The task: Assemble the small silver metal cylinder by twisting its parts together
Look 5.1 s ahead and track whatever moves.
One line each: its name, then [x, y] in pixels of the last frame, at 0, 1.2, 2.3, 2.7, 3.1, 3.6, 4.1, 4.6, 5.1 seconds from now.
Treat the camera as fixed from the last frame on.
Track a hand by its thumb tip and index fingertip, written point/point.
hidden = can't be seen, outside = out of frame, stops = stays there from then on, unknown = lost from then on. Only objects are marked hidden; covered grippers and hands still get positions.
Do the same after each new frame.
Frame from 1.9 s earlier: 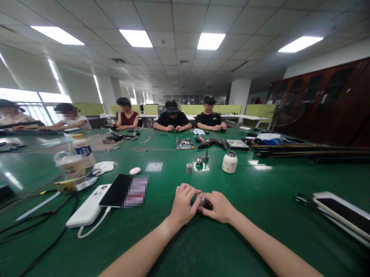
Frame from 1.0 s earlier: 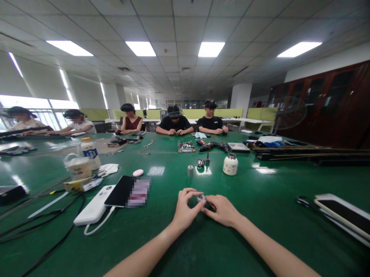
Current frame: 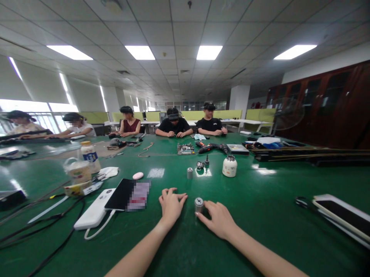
left hand: [186, 194]/[186, 195] [199, 200]/[203, 197] [203, 206]/[204, 198] [200, 202]/[200, 198] [201, 203]/[203, 200] [200, 202]/[199, 200] [198, 200]/[201, 198] [185, 193]/[185, 194] [188, 194]/[189, 193]

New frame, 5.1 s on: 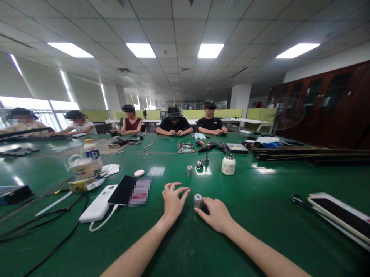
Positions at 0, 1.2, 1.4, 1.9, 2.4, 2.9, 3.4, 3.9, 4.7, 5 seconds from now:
left hand: [188, 191]/[189, 190] [198, 198]/[200, 193] [199, 198]/[199, 193] [201, 201]/[200, 193] [201, 202]/[200, 193] [198, 197]/[200, 193] [186, 194]/[184, 193] [197, 197]/[198, 195] [199, 195]/[202, 193] [199, 197]/[201, 194]

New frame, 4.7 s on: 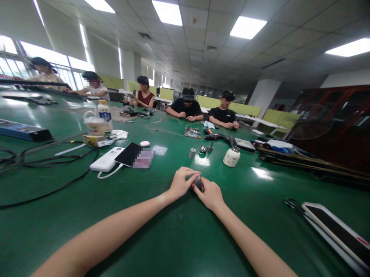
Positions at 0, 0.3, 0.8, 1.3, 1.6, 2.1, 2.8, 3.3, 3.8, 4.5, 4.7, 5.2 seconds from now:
left hand: [198, 174]/[201, 173] [197, 176]/[200, 174] [199, 183]/[195, 179] [200, 184]/[195, 178] [200, 184]/[195, 177] [200, 185]/[196, 178] [199, 184]/[196, 175] [201, 185]/[205, 180] [201, 184]/[206, 177] [196, 179]/[192, 175] [198, 183]/[192, 174] [198, 180]/[197, 168]
right hand: [194, 184]/[198, 185] [194, 184]/[197, 184] [197, 190]/[190, 175] [197, 186]/[202, 168] [195, 186]/[202, 175] [198, 186]/[199, 167] [199, 187]/[191, 172] [199, 185]/[206, 166] [199, 185]/[204, 167] [195, 186]/[200, 170] stops

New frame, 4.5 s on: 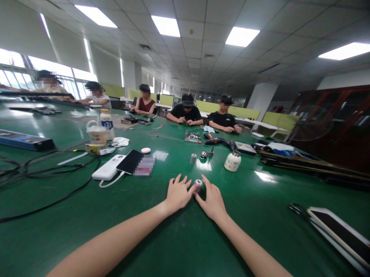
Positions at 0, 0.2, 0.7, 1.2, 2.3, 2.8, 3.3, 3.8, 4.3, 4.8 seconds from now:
left hand: [197, 186]/[193, 182] [200, 189]/[194, 181] [200, 187]/[198, 174] [205, 196]/[208, 180] [205, 194]/[206, 177] [205, 196]/[206, 174] [205, 195]/[205, 174] [199, 192]/[201, 177] [193, 192]/[199, 184] [136, 161]/[124, 157]
right hand: [197, 192]/[202, 176] [198, 193]/[201, 176] [197, 193]/[202, 176] [198, 193]/[201, 178] [200, 193]/[202, 175] [199, 192]/[201, 177] [201, 193]/[200, 180] [202, 196]/[197, 178] [202, 196]/[193, 179] [199, 193]/[194, 178]

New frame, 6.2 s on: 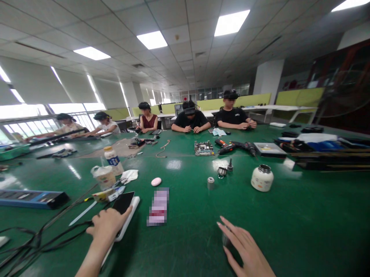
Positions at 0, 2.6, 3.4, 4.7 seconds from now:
small silver metal cylinder: [226, 239] [222, 262] [222, 241] [223, 243]
left hand: [131, 207]/[110, 212] [227, 254]/[230, 252] [211, 234]/[211, 230] [225, 253]/[226, 235]
right hand: [230, 247]/[219, 225] [229, 269]/[224, 251] [222, 251]/[221, 234] [230, 238]/[224, 229]

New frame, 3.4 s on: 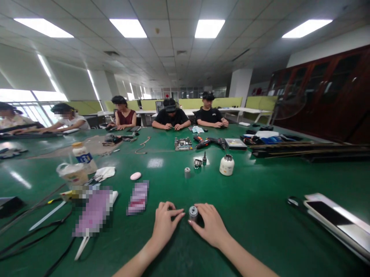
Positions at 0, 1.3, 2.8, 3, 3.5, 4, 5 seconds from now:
left hand: [185, 210]/[185, 207] [195, 222]/[196, 209] [198, 225]/[195, 211] [195, 218]/[194, 205] [190, 207]/[192, 206] [186, 200]/[189, 197] [199, 222]/[194, 209]
right hand: [192, 221]/[193, 209] [199, 210]/[195, 205] [194, 213]/[191, 210] [195, 215]/[194, 200] [192, 222]/[193, 215] [192, 222]/[193, 214] [197, 208]/[194, 205]

